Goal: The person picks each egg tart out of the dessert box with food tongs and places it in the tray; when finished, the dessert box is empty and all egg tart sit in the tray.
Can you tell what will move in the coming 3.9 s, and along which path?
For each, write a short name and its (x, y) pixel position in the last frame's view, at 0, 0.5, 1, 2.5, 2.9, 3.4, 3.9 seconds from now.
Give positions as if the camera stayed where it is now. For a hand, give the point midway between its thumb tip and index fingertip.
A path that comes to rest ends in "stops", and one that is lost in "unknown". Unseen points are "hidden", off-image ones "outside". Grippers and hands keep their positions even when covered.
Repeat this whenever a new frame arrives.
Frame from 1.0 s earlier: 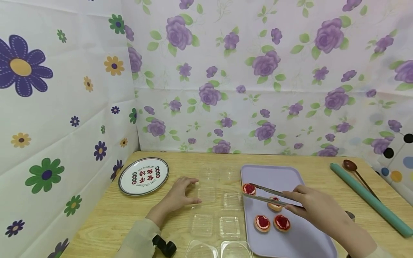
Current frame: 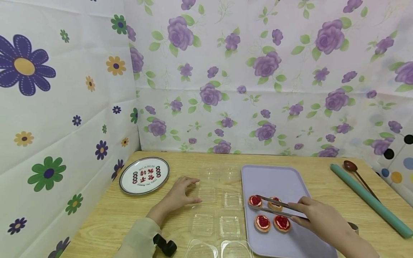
metal food tongs: (299, 212) (299, 212) (302, 208) (342, 206) (348, 209) (349, 212) hidden
right hand: (285, 212) (285, 211) (292, 207) (336, 205) (340, 209) (342, 214) unknown

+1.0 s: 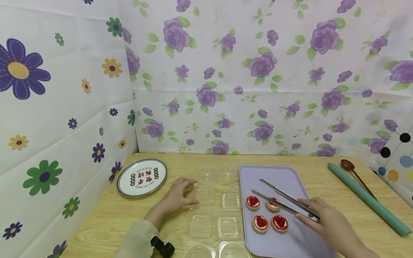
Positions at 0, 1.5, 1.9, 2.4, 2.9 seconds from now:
metal food tongs: (299, 208) (339, 205) (345, 208) (346, 211) hidden
right hand: (290, 207) (333, 204) (337, 208) (340, 213) unknown

